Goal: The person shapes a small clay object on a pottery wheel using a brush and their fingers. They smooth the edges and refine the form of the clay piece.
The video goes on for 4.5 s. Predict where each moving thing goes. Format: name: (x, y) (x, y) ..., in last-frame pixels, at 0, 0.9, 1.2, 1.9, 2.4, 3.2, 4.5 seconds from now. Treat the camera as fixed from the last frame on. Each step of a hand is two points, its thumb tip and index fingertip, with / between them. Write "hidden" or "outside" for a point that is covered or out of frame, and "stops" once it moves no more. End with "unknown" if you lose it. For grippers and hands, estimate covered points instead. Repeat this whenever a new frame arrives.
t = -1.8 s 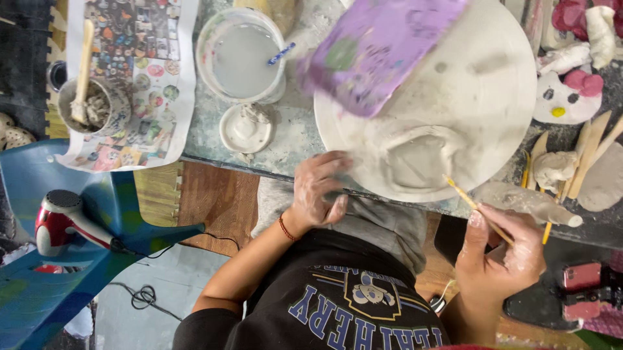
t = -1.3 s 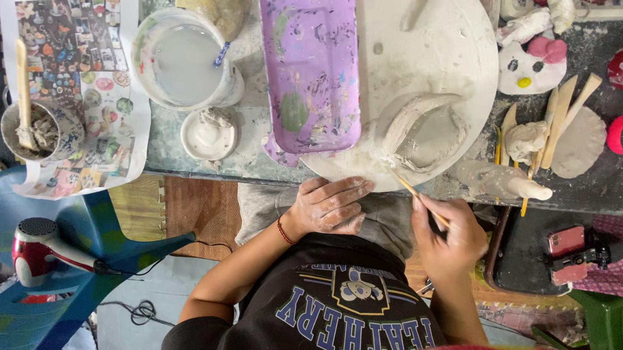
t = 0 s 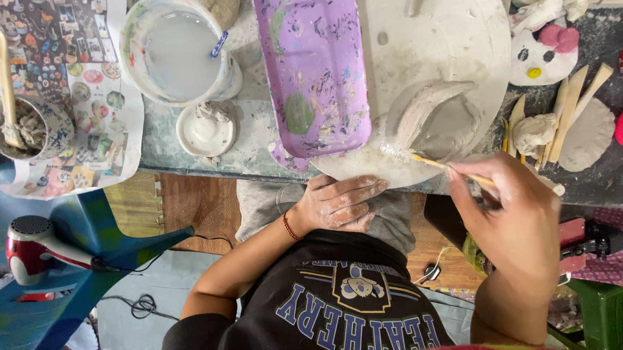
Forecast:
thin yellow brush: (452, 170) (451, 180) (445, 186) (443, 185) (467, 180) (481, 175) (449, 180)
right hand: (454, 171)/(464, 167) (449, 189)/(459, 191) (440, 194)/(451, 192) (437, 193)/(448, 192) (458, 185)/(468, 185) (478, 175)/(489, 177) (443, 187)/(452, 184)

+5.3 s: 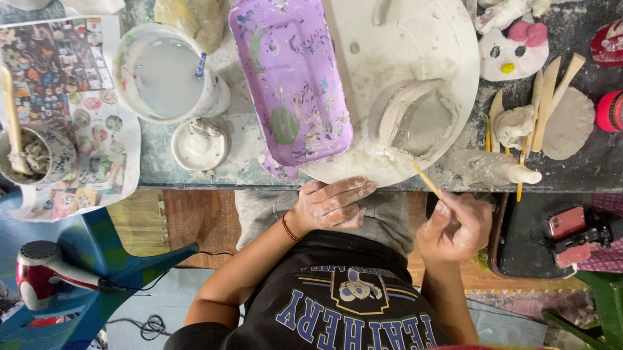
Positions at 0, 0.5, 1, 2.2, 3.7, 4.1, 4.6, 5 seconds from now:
thin yellow brush: (432, 188) (434, 65) (395, 48) stops
round white pottery wheel: (375, 80) (368, 81) (363, 82) (355, 80) (369, 88) stops
small grey clay dish: (420, 122) (405, 132) (379, 146) (390, 131) (415, 114) stops
paint-stained purple tray: (291, 80) (290, 70) (302, 44) (281, 68) (282, 102) stops
left hand: (363, 203)/(354, 206) (351, 202)/(338, 209) (315, 195)/(305, 186) (343, 212)/(342, 199) (386, 230)/(391, 218) (386, 236)/(390, 218) (386, 228)/(389, 208) (384, 224)/(388, 205)
right hand: (450, 202)/(458, 195) (461, 84)/(458, 66) (424, 191)/(437, 178) (388, 146)/(399, 138) (414, 211)/(424, 206) (404, 189)/(415, 185) (408, 170)/(417, 165) (406, 169)/(409, 160)

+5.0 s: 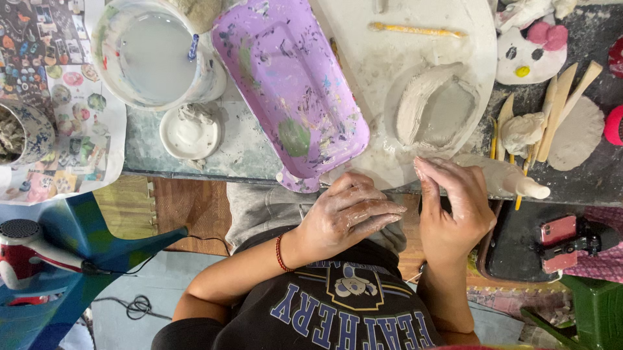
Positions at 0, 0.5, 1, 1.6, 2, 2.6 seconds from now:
left hand: (391, 225)/(399, 206) (388, 224)/(397, 205) (388, 223)/(397, 205) (385, 215)/(392, 198) (385, 222)/(390, 202) (388, 216)/(372, 209)
right hand: (418, 169)/(425, 160) (411, 158)/(425, 157) (408, 156)/(435, 166) (428, 194)/(453, 190) (389, 217)/(403, 211) (402, 175)/(415, 174)

